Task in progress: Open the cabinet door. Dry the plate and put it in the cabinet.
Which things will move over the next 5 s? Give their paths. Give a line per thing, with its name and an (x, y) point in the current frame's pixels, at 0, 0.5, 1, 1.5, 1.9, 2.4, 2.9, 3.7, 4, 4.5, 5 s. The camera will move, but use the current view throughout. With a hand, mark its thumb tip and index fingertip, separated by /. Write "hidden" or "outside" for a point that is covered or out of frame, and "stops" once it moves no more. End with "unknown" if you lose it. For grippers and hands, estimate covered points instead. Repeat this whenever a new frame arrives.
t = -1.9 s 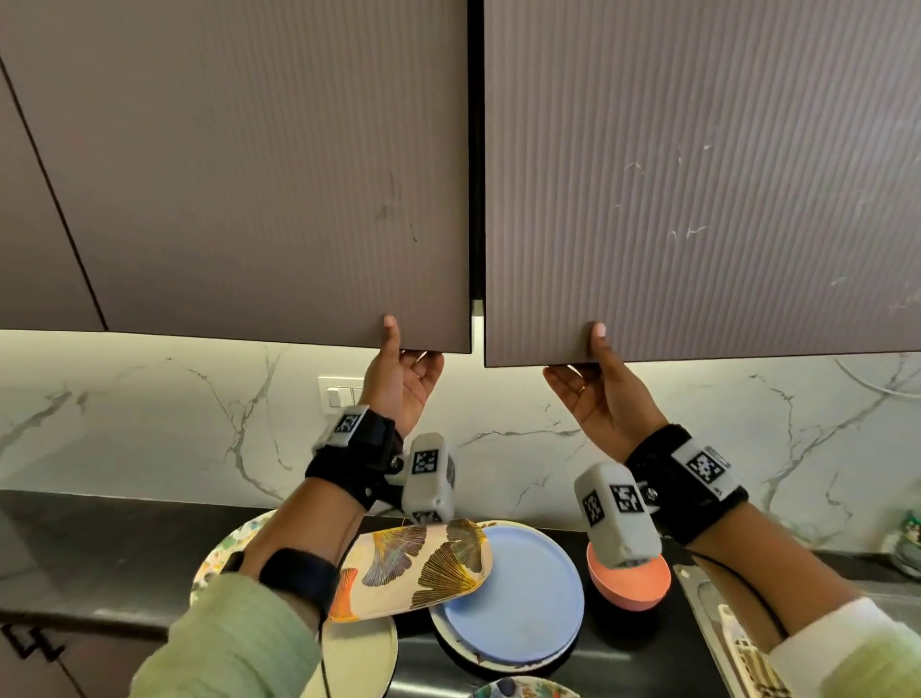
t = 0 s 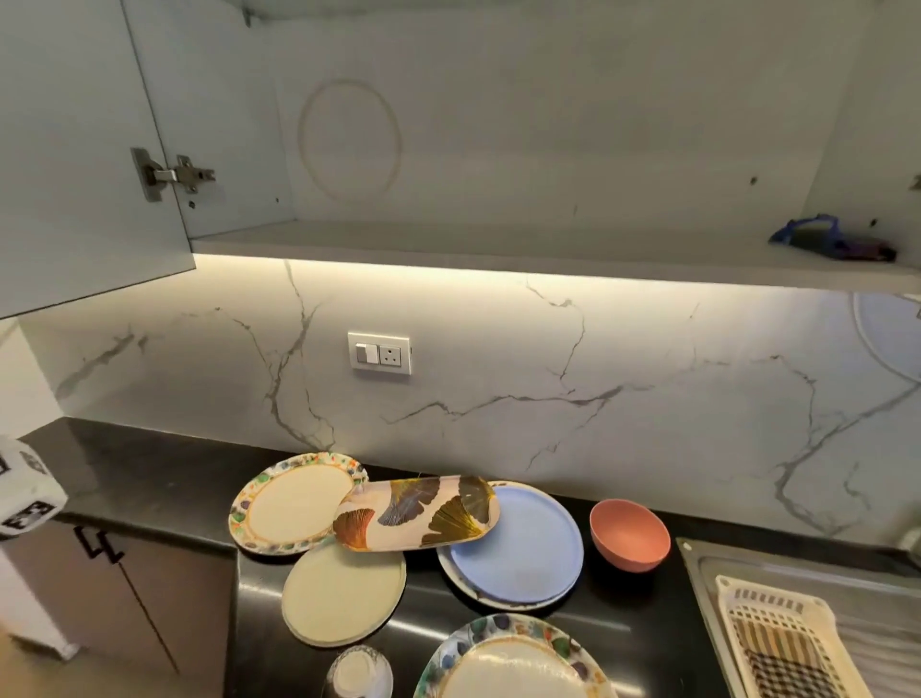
large round plate with floral rim: (514, 671) (514, 671) (514, 671) (514, 671) (514, 671) (514, 671) (514, 671) outside (505, 632) (528, 506) (539, 492)
brown and black checkered cloth: (784, 662) (784, 662) (784, 662) (784, 662) (784, 662) (777, 656) (774, 636) (558, 643) (581, 603) (517, 445) (545, 422)

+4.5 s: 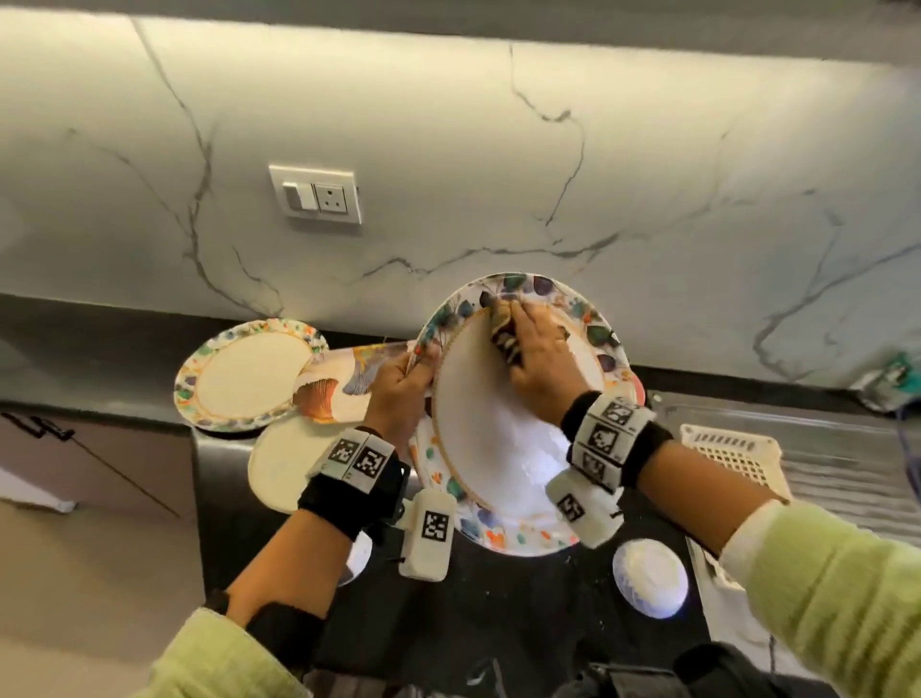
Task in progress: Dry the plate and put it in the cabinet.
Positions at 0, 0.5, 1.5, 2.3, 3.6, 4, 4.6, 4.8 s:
large round plate with floral rim: (521, 414) (547, 405) (507, 361) (483, 367) (493, 342) (486, 347) (520, 375) (530, 415)
brown and black checkered cloth: (505, 328) (550, 296) (492, 426) (486, 457) (612, 284) (596, 392) (636, 328) (570, 328)
left hand: (437, 340)/(451, 363) (454, 343)/(472, 364) (394, 315)/(415, 336) (380, 325)/(398, 332) (408, 271)/(407, 310) (389, 302)/(396, 344) (426, 306)/(369, 246) (518, 341)/(502, 337)
right hand: (516, 358)/(514, 302) (525, 310)/(563, 275) (531, 472)/(478, 442) (531, 498)/(476, 477) (594, 245)/(600, 241) (602, 352)/(601, 360) (629, 310)/(623, 288) (572, 326)/(552, 308)

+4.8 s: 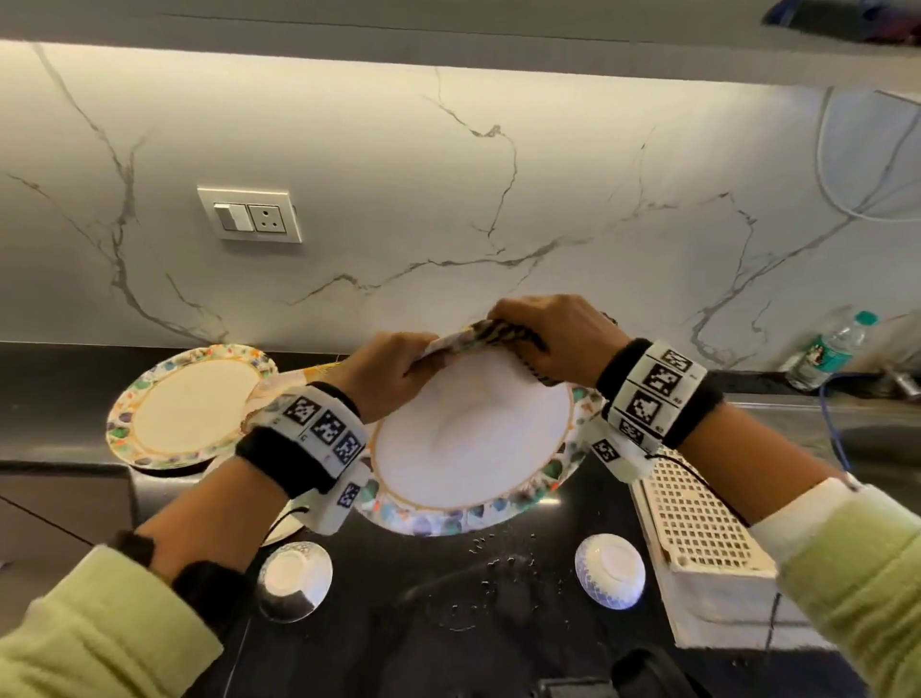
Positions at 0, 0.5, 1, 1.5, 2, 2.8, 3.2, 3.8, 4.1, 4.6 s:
large round plate with floral rim: (472, 429) (463, 383) (414, 366) (441, 367) (448, 368) (429, 378) (442, 374) (467, 381) (461, 355) (436, 345)
brown and black checkered cloth: (507, 340) (580, 364) (565, 521) (539, 453) (555, 429) (600, 406) (545, 288) (446, 252) (556, 299) (490, 390)
left hand: (454, 357)/(443, 352) (391, 325)/(373, 367) (319, 347)/(326, 380) (338, 347)/(343, 363) (358, 352)/(349, 357) (407, 423)/(415, 411) (388, 353)/(394, 362) (422, 342)/(423, 347) (415, 336)/(407, 353) (374, 307)/(383, 315)
right hand: (508, 337)/(489, 321) (566, 328)/(574, 320) (539, 490)/(537, 483) (543, 481)/(511, 414) (549, 436)/(533, 410) (570, 382)/(605, 343) (549, 252)/(541, 225) (448, 268)/(437, 241) (553, 291)/(561, 265) (496, 390)/(484, 352)

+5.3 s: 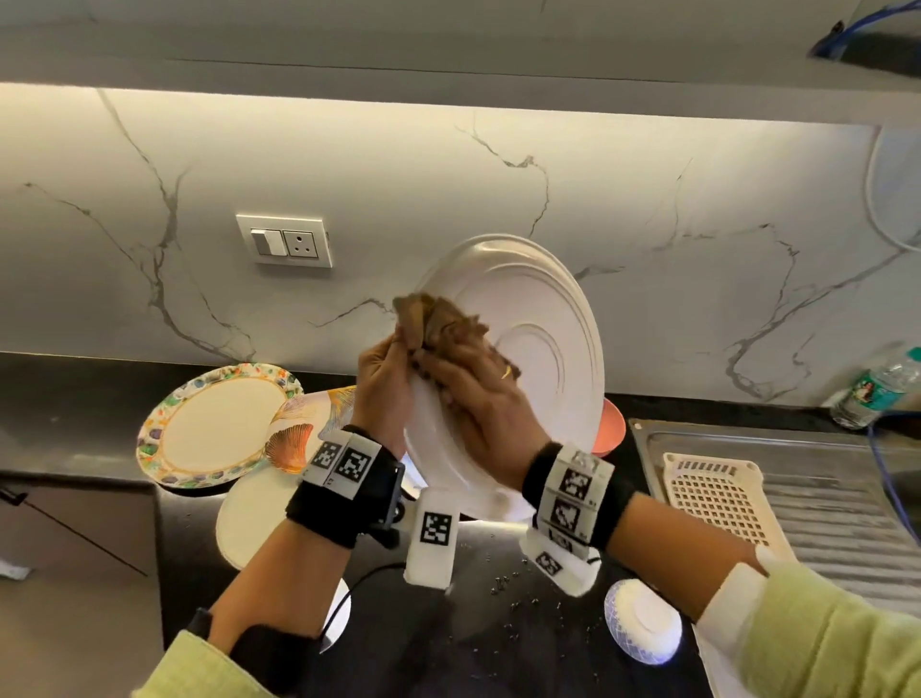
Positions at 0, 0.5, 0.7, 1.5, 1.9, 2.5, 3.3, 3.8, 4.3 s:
large round plate with floral rim: (504, 374) (500, 385) (497, 386) (468, 380) (470, 387) (478, 401) (525, 432) (513, 441) (476, 322)
brown and black checkered cloth: (446, 331) (582, 333) (559, 334) (595, 392) (483, 456) (646, 442) (658, 499) (674, 566) (641, 539)
left hand: (410, 318)/(441, 344) (408, 325)/(442, 348) (401, 332)/(436, 353) (350, 343)/(381, 359) (362, 348)/(384, 367) (388, 327)/(408, 358) (552, 511)/(536, 484) (412, 436)/(354, 401) (247, 269)/(288, 285)
right hand: (447, 378)/(430, 349) (577, 372)/(572, 335) (553, 369)/(544, 338) (593, 424)/(581, 393) (492, 501)/(468, 481) (639, 432)/(655, 443) (641, 403)/(594, 441) (628, 491)/(610, 478) (607, 479)/(579, 437)

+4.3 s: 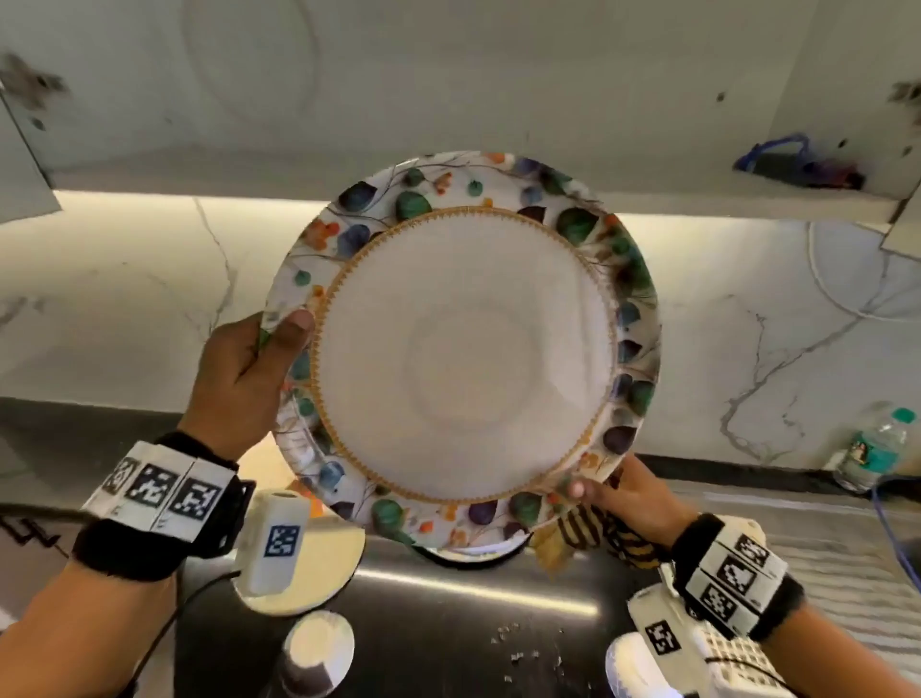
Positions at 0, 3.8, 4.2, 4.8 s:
large round plate with floral rim: (462, 351) hidden (605, 25) (622, 23)
brown and black checkered cloth: (597, 533) hidden hidden (703, 105)

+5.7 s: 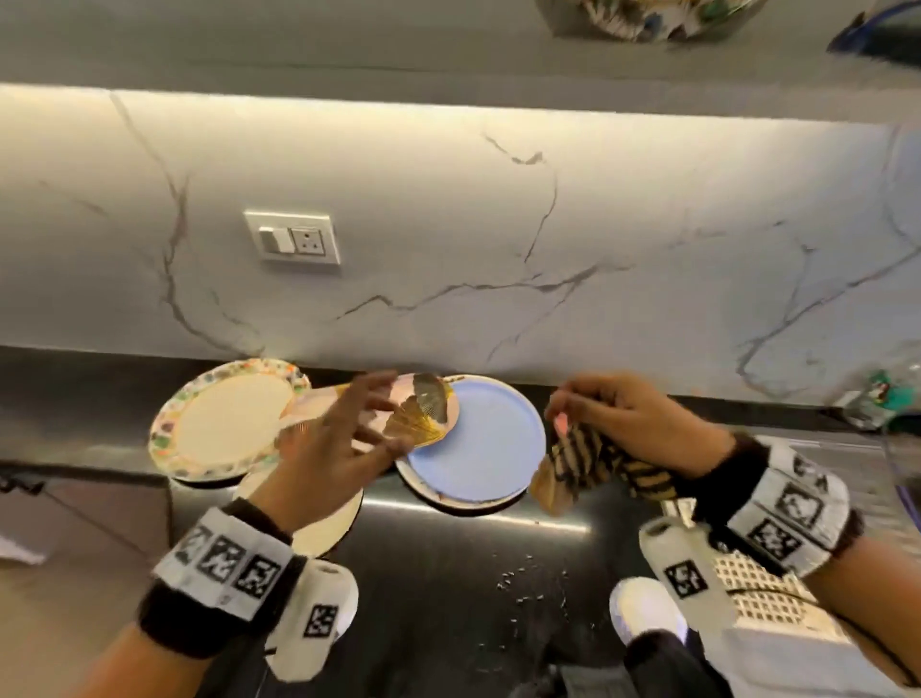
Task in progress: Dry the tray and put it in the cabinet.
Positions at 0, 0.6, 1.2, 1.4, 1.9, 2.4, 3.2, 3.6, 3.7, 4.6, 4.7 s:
brown and black checkered cloth: (593, 466) (519, 550) (434, 445) (433, 449) (543, 451) (575, 415) (495, 322) (401, 462) (407, 459) (447, 459) (453, 469)
oblong tray with ginkgo leaf pattern: (377, 413) (377, 413) (368, 417) (363, 423) (422, 489) (450, 461) (458, 474) (444, 460) (444, 461) (443, 474) (447, 482)
left hand: (416, 438)/(401, 372) (362, 571)/(354, 564) (327, 548)/(325, 540) (319, 542)/(318, 534) (351, 472)/(340, 466) (390, 426)/(408, 439) (406, 433)/(423, 448) (378, 428)/(400, 444) (377, 424)/(397, 444) (379, 431)/(398, 460) (382, 437)/(403, 460)
right hand: (549, 384)/(548, 410) (488, 522)/(508, 525) (437, 420)/(448, 437) (436, 427)/(444, 438) (515, 418)/(505, 419) (556, 368)/(561, 384) (477, 359)/(492, 316) (423, 495)/(396, 460) (448, 505)/(402, 479) (479, 516)/(451, 484) (486, 457)/(481, 417)

